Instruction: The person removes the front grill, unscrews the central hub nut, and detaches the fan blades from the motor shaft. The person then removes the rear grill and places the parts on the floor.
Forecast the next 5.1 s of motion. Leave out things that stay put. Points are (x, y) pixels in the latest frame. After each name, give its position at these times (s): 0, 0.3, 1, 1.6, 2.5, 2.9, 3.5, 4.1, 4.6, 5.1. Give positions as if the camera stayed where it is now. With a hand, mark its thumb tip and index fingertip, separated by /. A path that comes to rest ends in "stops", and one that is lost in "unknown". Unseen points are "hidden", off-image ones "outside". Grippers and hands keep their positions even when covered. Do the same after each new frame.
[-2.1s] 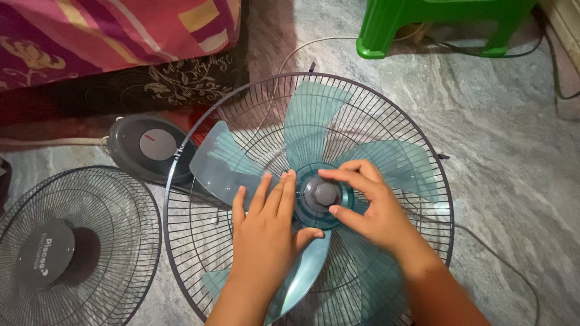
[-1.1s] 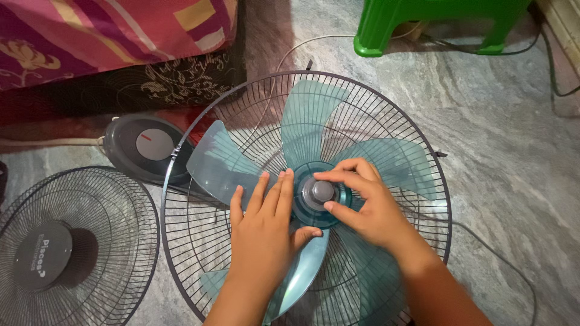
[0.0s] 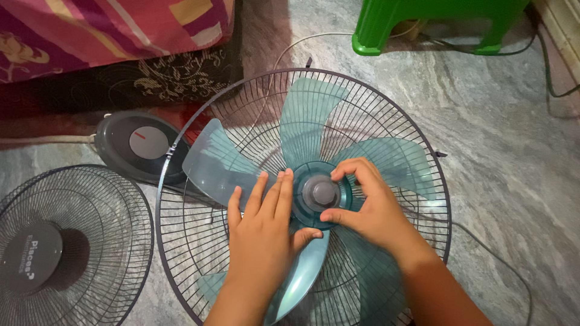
gray domed hub nut: (322, 192) (322, 192) (323, 193) (323, 193) (321, 191) (319, 193) (298, 203) (219, 244) (128, 294) outside
left hand: (322, 238)/(285, 174) (323, 238)/(286, 174) (323, 238)/(285, 175) (323, 239)/(288, 175) (323, 233)/(292, 172) (320, 234)/(292, 175) (280, 220)/(269, 181) (229, 267)/(197, 216) (165, 309)/(120, 264) outside/(12, 323)
right hand: (321, 217)/(334, 178) (324, 211)/(318, 179) (326, 213)/(331, 177) (317, 212)/(333, 183) (314, 209)/(331, 179) (313, 212)/(330, 181) (295, 222)/(308, 186) (225, 265)/(231, 221) (145, 311)/(143, 264) outside/(23, 325)

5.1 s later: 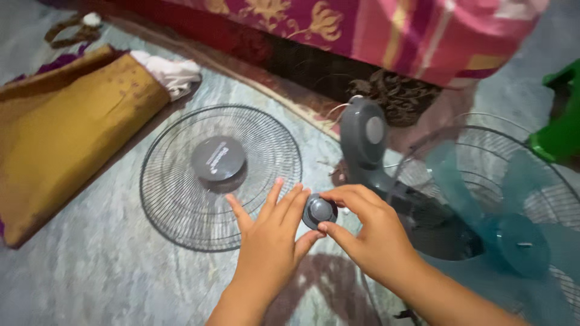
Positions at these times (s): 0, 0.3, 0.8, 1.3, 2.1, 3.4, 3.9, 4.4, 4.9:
gray domed hub nut: (320, 210) (263, 210) (240, 197) (243, 178) (242, 174) (238, 183) stops
left hand: (321, 235)/(305, 191) (269, 231)/(252, 196) (243, 214)/(232, 189) (249, 190)/(235, 170) (249, 190)/(235, 167) (310, 183)/(297, 140) (396, 199)/(397, 148) (456, 221)/(455, 178) (498, 256)/(494, 210)
right hand: (322, 228)/(324, 197) (269, 225)/(264, 197) (246, 205)/(247, 189) (249, 188)/(250, 171) (248, 189)/(248, 167) (312, 190)/(320, 152) (419, 217)/(445, 169) (516, 251)/(545, 214) (536, 264)/(556, 239)

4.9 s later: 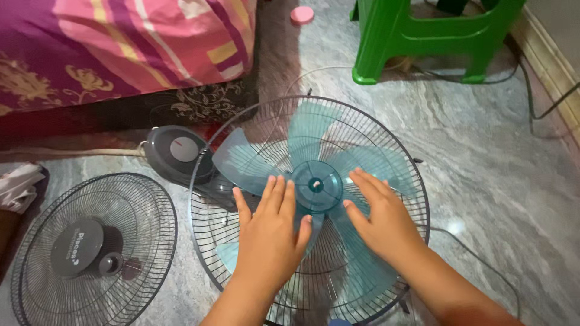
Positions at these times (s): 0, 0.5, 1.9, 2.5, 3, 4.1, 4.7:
left hand: (307, 218)/(287, 183) (319, 235)/(295, 198) (316, 245)/(299, 203) (311, 247)/(297, 209) (313, 247)/(299, 205) (314, 252)/(300, 208) (306, 248)/(297, 205)
right hand: (347, 204)/(353, 174) (355, 210)/(356, 195) (356, 207)/(356, 209) (351, 205)/(352, 208) (352, 204)/(354, 207) (350, 204)/(353, 209) (351, 211)/(351, 216)

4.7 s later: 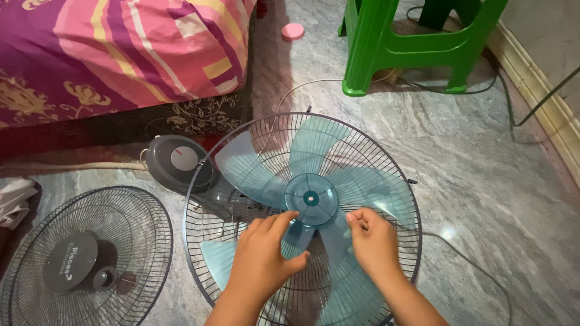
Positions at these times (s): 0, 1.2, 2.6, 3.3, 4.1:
translucent teal fan blades: (311, 198) (312, 202) (314, 197) (315, 198) (315, 187)
left hand: (304, 256)/(294, 212) (323, 263)/(301, 220) (317, 258)/(300, 213) (322, 259)/(304, 214) (311, 251)/(297, 204)
right hand: (348, 216)/(348, 221) (352, 208)/(356, 211) (352, 209)/(356, 212) (355, 208)/(357, 210) (356, 203)/(359, 211)

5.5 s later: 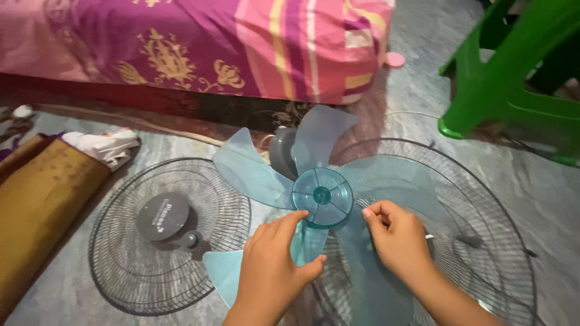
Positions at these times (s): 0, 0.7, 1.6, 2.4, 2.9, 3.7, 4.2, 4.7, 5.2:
translucent teal fan blades: (322, 196) (228, 195) (156, 207) (160, 197) (164, 198) (161, 204) stops
left hand: (321, 262)/(303, 213) (230, 256)/(208, 215) (169, 250)/(144, 231) (174, 227)/(154, 217) (179, 229)/(158, 218) (186, 233)/(157, 208) (227, 228)/(193, 195) (313, 235)/(282, 189) (371, 260)/(355, 210)
right hand: (365, 212)/(367, 217) (278, 201)/(282, 207) (188, 257)/(209, 200) (198, 231)/(194, 199) (198, 232)/(199, 199) (206, 221)/(208, 191) (237, 226)/(236, 189) (318, 229)/(319, 183) (385, 250)/(399, 201)

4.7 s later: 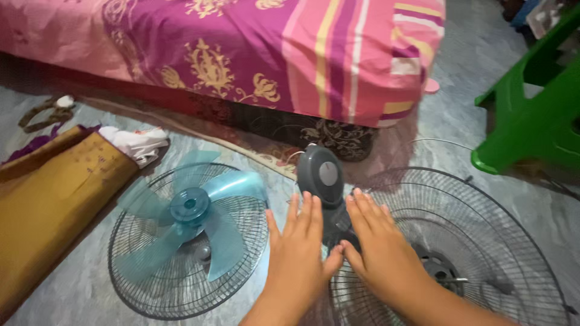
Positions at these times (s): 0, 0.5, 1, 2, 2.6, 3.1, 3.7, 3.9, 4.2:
gray ring lock nut: (439, 274) (439, 274) (439, 274) (420, 265) stops
left hand: (339, 250)/(313, 200) (396, 283)/(384, 230) (416, 301)/(411, 241) (420, 309)/(411, 237) stops
right hand: (345, 244)/(350, 199) (412, 275)/(431, 226) (430, 288)/(459, 244) (407, 269)/(426, 258) (408, 271)/(425, 258) (403, 262)/(430, 260) (405, 273)/(427, 261) (408, 279)/(424, 259) (403, 269)/(428, 256)

